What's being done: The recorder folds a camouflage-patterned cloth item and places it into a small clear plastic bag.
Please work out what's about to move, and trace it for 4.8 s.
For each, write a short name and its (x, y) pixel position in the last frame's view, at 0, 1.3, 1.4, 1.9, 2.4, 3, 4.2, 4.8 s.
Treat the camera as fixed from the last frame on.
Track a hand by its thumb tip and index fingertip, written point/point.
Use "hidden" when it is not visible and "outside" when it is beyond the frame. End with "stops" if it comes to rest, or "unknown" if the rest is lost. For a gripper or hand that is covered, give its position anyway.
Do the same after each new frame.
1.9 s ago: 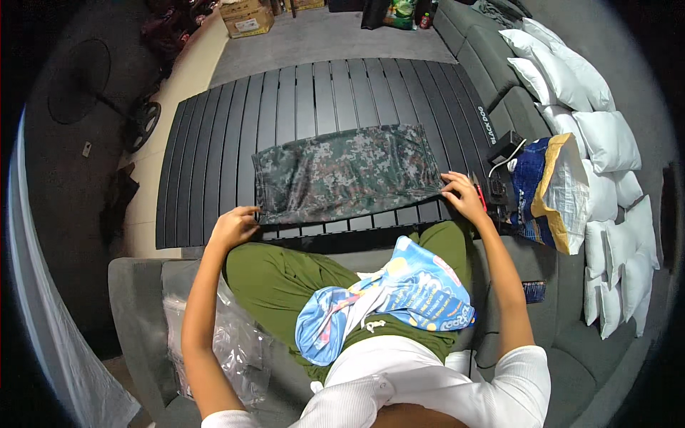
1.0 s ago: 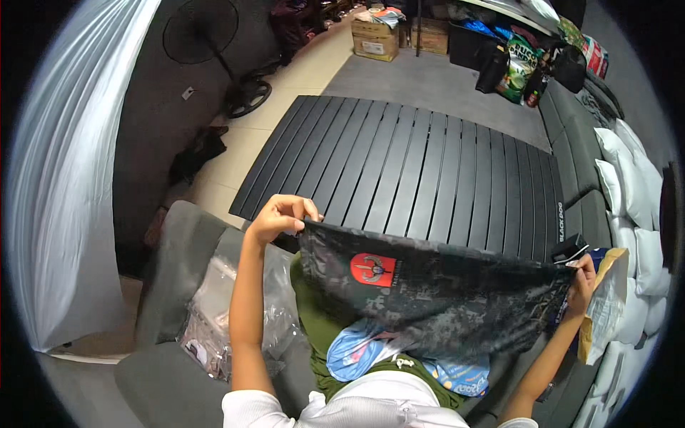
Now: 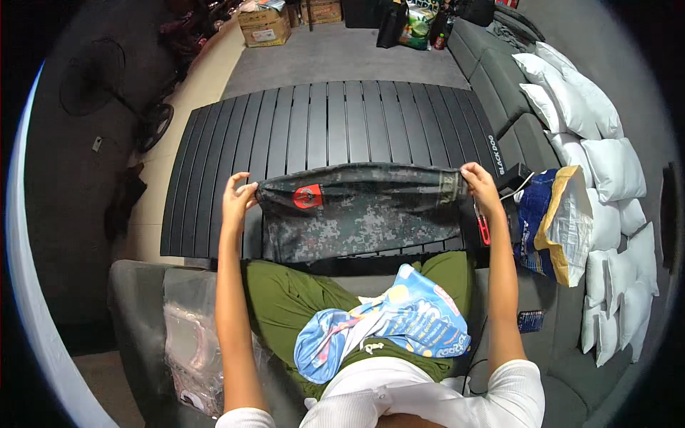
camouflage cloth with red emblem: (362, 211) (370, 228) (370, 226) (374, 221) (365, 181) (384, 235) (376, 211) (375, 204)
left hand: (256, 185)/(249, 175) (278, 200)/(276, 195) (278, 200)/(277, 195) (275, 192)/(273, 186) (250, 222)/(248, 210) (294, 276)/(296, 270) (286, 209)/(286, 201) (284, 198)/(282, 191)
right hand: (465, 171)/(463, 173) (455, 187)/(453, 189) (455, 185)/(454, 186) (453, 168)/(451, 169) (474, 165)/(470, 164) (475, 237)/(473, 238) (451, 172)/(457, 174) (450, 168)/(458, 172)

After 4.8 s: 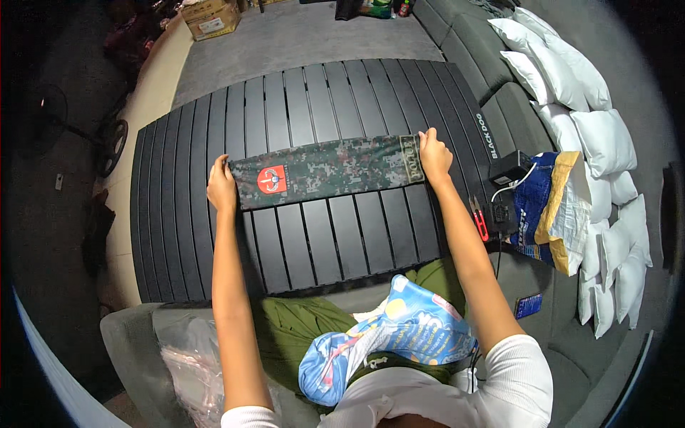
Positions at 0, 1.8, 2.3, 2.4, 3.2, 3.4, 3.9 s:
camouflage cloth with red emblem: (329, 170) (332, 196) (327, 195) (327, 194) (317, 159) stops
left hand: (226, 164)/(225, 157) (285, 226)/(263, 205) unknown
right hand: (421, 133)/(430, 138) (467, 200)/(465, 195) (441, 177)/(443, 168) (432, 174)/(433, 165) (395, 211)/(398, 209) (384, 213)/(392, 214) (378, 220)/(388, 222)

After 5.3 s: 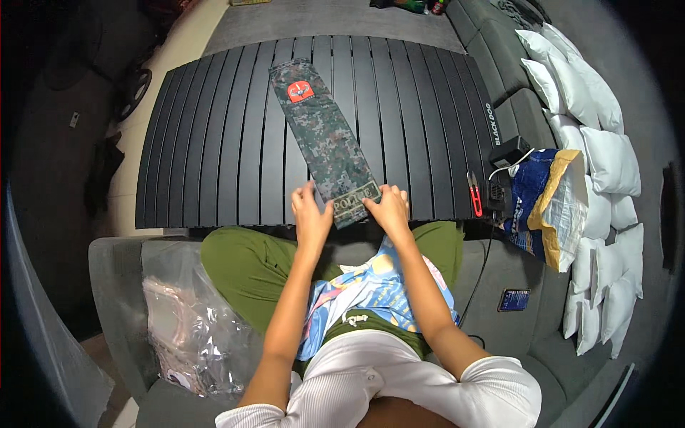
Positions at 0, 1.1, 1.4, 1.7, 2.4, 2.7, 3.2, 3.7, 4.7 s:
camouflage cloth with red emblem: (324, 139) (330, 134) (338, 133) (386, 147) (414, 86) (385, 150) (348, 160) (348, 167) (344, 168)
left hand: (331, 205)/(313, 184) (353, 208)/(358, 181) (358, 177)/(364, 165) (403, 116)/(395, 128) outside (270, 119)/(281, 120) (251, 157)/(253, 164) (246, 169)/(240, 175) (284, 163)/(279, 144)
right hand: (365, 200)/(381, 190) (376, 191)/(374, 187) (402, 175)/(388, 173) (399, 212)/(372, 206) (509, 202)/(488, 148) (485, 172)/(475, 155) (445, 159)/(439, 156) (448, 159)/(455, 154) (422, 150)/(427, 133)

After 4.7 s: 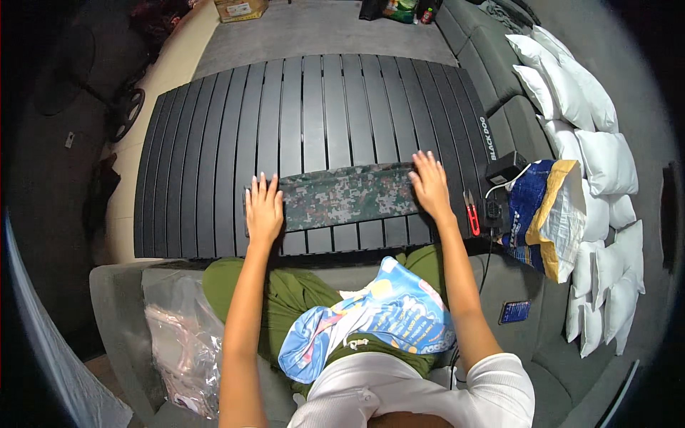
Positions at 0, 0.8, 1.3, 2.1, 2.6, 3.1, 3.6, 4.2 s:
camouflage cloth with red emblem: (338, 197) (341, 196) (352, 198) (328, 212) (323, 207) (318, 210) stops
left hand: (278, 194)/(272, 174) (312, 197)/(305, 179) (288, 199)/(278, 182) (303, 203)/(311, 200) (285, 205)/(275, 195) (304, 202)/(298, 185) (314, 207)/(299, 187) (376, 230)/(360, 203)
right hand: (416, 174)/(420, 155) (427, 186)/(442, 181) (439, 182)/(449, 186) (303, 254)/(300, 226) (331, 281)/(326, 256) (336, 215)/(335, 198) (338, 200)/(346, 176) (373, 199)/(383, 183)

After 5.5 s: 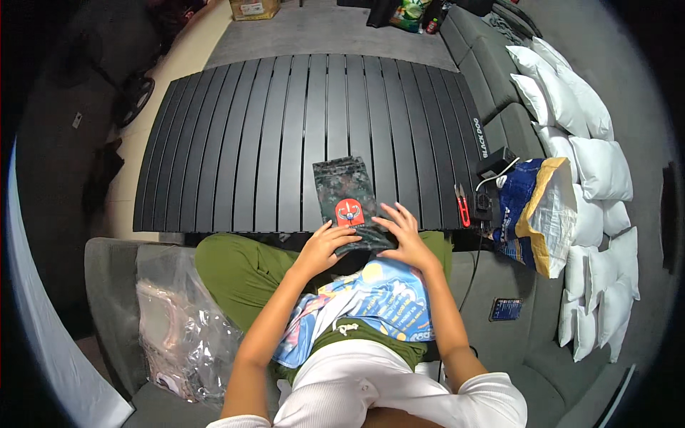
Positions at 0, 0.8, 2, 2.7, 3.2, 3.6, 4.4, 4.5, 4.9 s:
camouflage cloth with red emblem: (349, 205) (344, 191) (345, 186) (342, 186) (341, 184) (342, 183) (342, 193) stops
left hand: (339, 254)/(358, 237) (325, 198)/(319, 206) (324, 181)/(324, 172) (335, 183)/(328, 163) (328, 217)/(336, 196) (324, 199)/(325, 181) (324, 195)/(324, 177) (319, 196)/(320, 177) (267, 249)/(254, 230)
right hand: (383, 256)/(377, 221) (366, 187)/(363, 181) (370, 173)/(369, 165) (345, 182)/(349, 158) (366, 209)/(359, 192) (366, 195)/(363, 184) (352, 195)/(358, 175) (344, 202)/(347, 180) (319, 220)/(317, 205)

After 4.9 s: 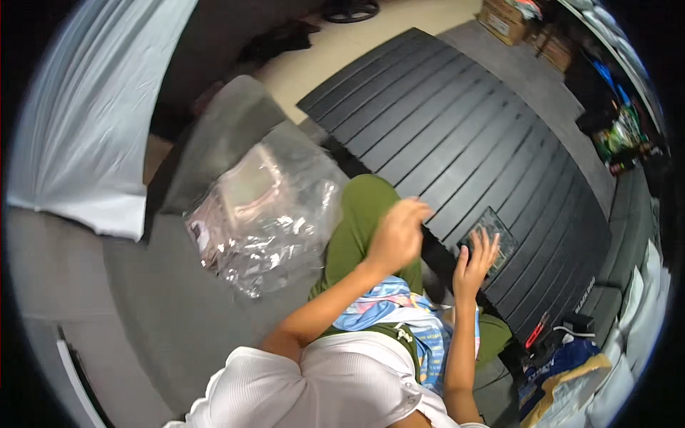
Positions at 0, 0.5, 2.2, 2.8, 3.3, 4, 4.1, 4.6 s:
large clear bag of plastic sleeves: (268, 209) (280, 198) (299, 218) (297, 216) (294, 211) stops
small clear plastic bag: hidden hidden hidden (299, 259) (413, 294) (467, 335) (456, 334) (465, 312)
left hand: (419, 231)/(426, 210) (276, 236)/(276, 219) (260, 237)/(269, 227) (261, 225)/(271, 227) (363, 239)/(404, 231) (471, 307)/(476, 302) (464, 326)/(468, 322) (470, 275)/(476, 255)
right hand: (465, 247)/(473, 235) (302, 285)/(288, 272) (302, 263)/(297, 244) (312, 283)/(302, 270) (479, 265)/(465, 269) (509, 335)/(543, 320) (491, 338)/(526, 303) (500, 310)/(516, 299)

